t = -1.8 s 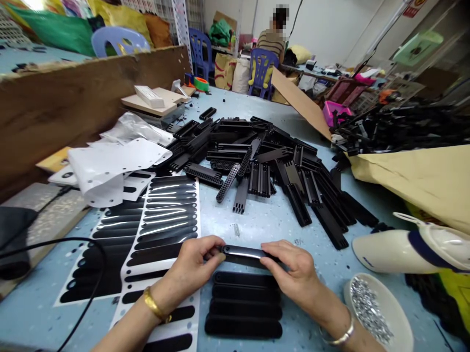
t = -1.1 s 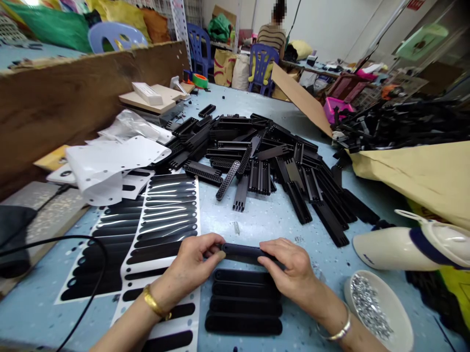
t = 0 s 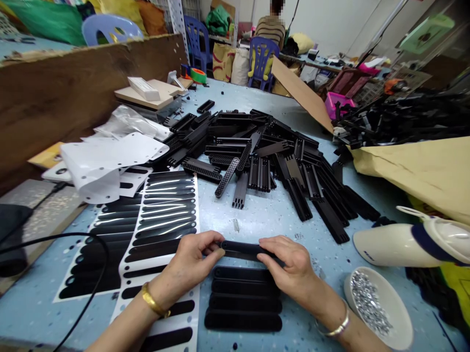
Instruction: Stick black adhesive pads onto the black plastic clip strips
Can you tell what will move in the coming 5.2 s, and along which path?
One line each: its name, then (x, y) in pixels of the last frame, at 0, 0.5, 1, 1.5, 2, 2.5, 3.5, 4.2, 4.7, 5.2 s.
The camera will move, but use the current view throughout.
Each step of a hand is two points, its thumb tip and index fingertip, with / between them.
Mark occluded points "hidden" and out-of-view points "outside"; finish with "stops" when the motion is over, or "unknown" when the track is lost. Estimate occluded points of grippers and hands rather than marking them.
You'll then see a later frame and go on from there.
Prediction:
left hand: (225, 248)/(228, 246) (224, 249)/(229, 246) (225, 249)/(229, 247) (223, 239)/(228, 245) (229, 235)/(228, 243) (227, 232)/(228, 242) (231, 239)/(233, 237) (230, 241)/(234, 242) stops
right hand: (262, 252)/(256, 247) (264, 252)/(258, 246) (262, 252)/(256, 246) (262, 252)/(256, 246) (262, 253)/(256, 248) (262, 253)/(257, 248) (263, 251)/(256, 247) (261, 252)/(255, 247) (265, 253)/(256, 245) (287, 239)/(280, 232)

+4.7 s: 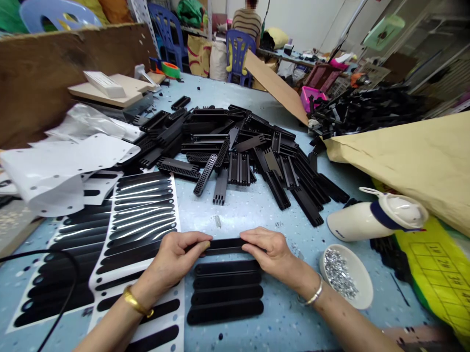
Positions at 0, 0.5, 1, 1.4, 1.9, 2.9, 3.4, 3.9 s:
black clip strip with adhesive pad: (225, 245) (231, 244) (228, 246) (226, 247) (229, 251) (236, 255) (223, 269) (210, 261)
left hand: (211, 242)/(216, 242) (210, 242)/(215, 243) (212, 241)/(216, 244) (210, 242)/(214, 245) (207, 247)/(212, 250) (226, 254)/(235, 250) (198, 336)/(207, 261) unknown
right hand: (244, 246)/(236, 240) (264, 230)/(258, 224) (252, 235)/(258, 250) (240, 237)/(250, 239) (263, 227)/(257, 241) (255, 244)/(253, 254) (232, 310)/(245, 252) (218, 255)/(221, 264)

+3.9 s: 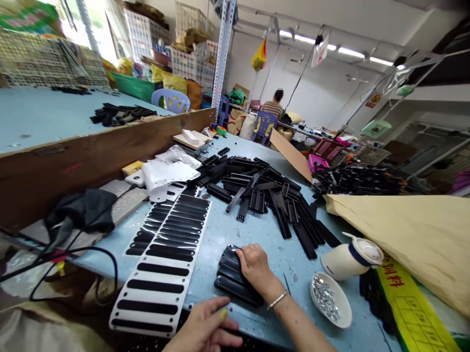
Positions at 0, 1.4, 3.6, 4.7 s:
bunch of padded black clip strips: (236, 279) outside hidden hidden
black plastic clip strip: hidden hidden (266, 217) (251, 227)
right hand: (240, 250)/(239, 259) outside (261, 227)/(269, 220) (276, 289)/(277, 286)

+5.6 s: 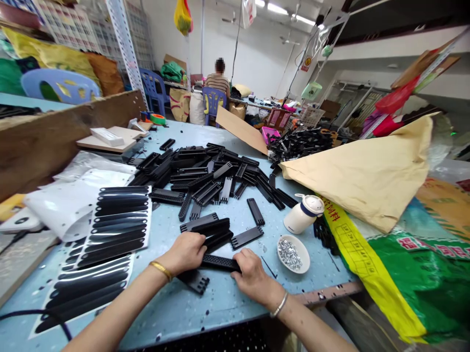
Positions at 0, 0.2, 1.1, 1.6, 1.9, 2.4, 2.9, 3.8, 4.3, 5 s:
black plastic clip strip: (219, 263) (221, 265) (217, 275) (217, 275) (218, 269) (212, 266) stops
black plastic clip strip: (193, 281) (193, 281) (193, 281) (193, 281) (193, 281) (171, 291) (178, 296) (191, 293) (206, 283) (210, 280)
black plastic clip strip: (218, 242) (214, 248) (211, 250) (213, 254) (217, 257) (212, 256) stops
left hand: (205, 246)/(202, 251) (201, 250)/(197, 258) (198, 255)/(201, 245) (196, 262)/(202, 259) (204, 270)/(211, 262) (153, 284)/(169, 273) (154, 301)/(162, 310) (171, 306)/(183, 291) (189, 276)/(176, 288) (191, 268)/(188, 268)
right hand: (240, 271)/(233, 267) (239, 275)/(236, 258) (233, 288)/(234, 267) (226, 280)/(232, 267) (228, 271)/(230, 243) (225, 273)/(227, 252) (227, 271)/(228, 249) (231, 274)/(225, 250) (230, 280)/(223, 261) (238, 281)/(228, 252)

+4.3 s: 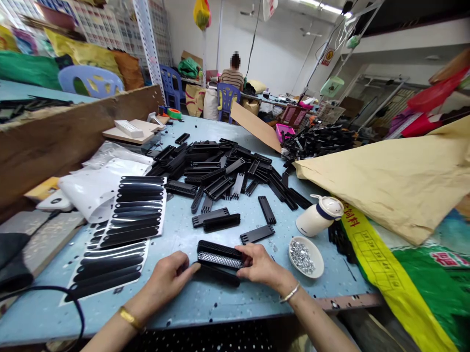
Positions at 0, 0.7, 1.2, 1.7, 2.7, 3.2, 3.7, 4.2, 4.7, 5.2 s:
black plastic clip strip: (257, 234) (257, 234) (257, 234) (257, 234) (244, 230) (231, 238) (219, 237) (218, 243) (217, 248) (217, 248)
black plastic clip strip: (222, 222) (222, 222) (222, 222) (222, 222) (222, 222) (222, 222) (220, 223) (222, 226) (222, 226) (218, 231)
left hand: (199, 265)/(187, 276) (202, 259)/(198, 258) (208, 237)/(206, 238) (202, 250)/(208, 244) (205, 283)/(211, 253) (205, 285)/(211, 250) (207, 227)/(203, 238) (200, 246)/(202, 244) (202, 223)/(200, 233) (203, 230)/(201, 231)
right hand: (239, 275)/(232, 255) (247, 276)/(238, 247) (239, 280)/(236, 259) (239, 281)/(242, 247) (255, 237)/(251, 235) (240, 241)/(237, 236) (235, 239)/(235, 240) (236, 243)/(234, 235) (238, 218)/(238, 218) (234, 226)/(234, 220)

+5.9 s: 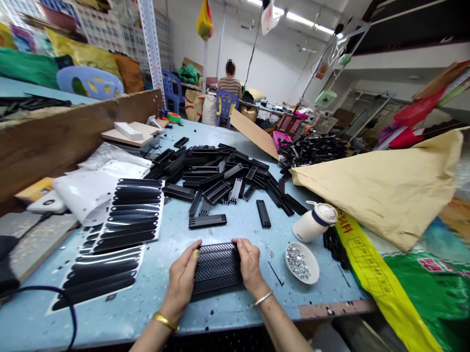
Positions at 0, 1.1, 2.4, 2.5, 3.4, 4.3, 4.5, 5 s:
pinch of small silver nuts: hidden hidden (304, 255) (302, 255) (224, 265) stops
left hand: (198, 251)/(202, 243) (194, 250)/(200, 244) (198, 250)/(202, 244) (196, 250)/(202, 244) (198, 250)/(202, 242) (210, 252)/(215, 254) (208, 256)/(214, 252) unknown
right hand: (240, 240)/(230, 243) (292, 259)/(291, 253) (302, 256)/(300, 258) (301, 254)/(300, 258) (229, 259)/(224, 259) (239, 240)/(235, 239) (235, 243)/(231, 242) (229, 245)/(221, 250)

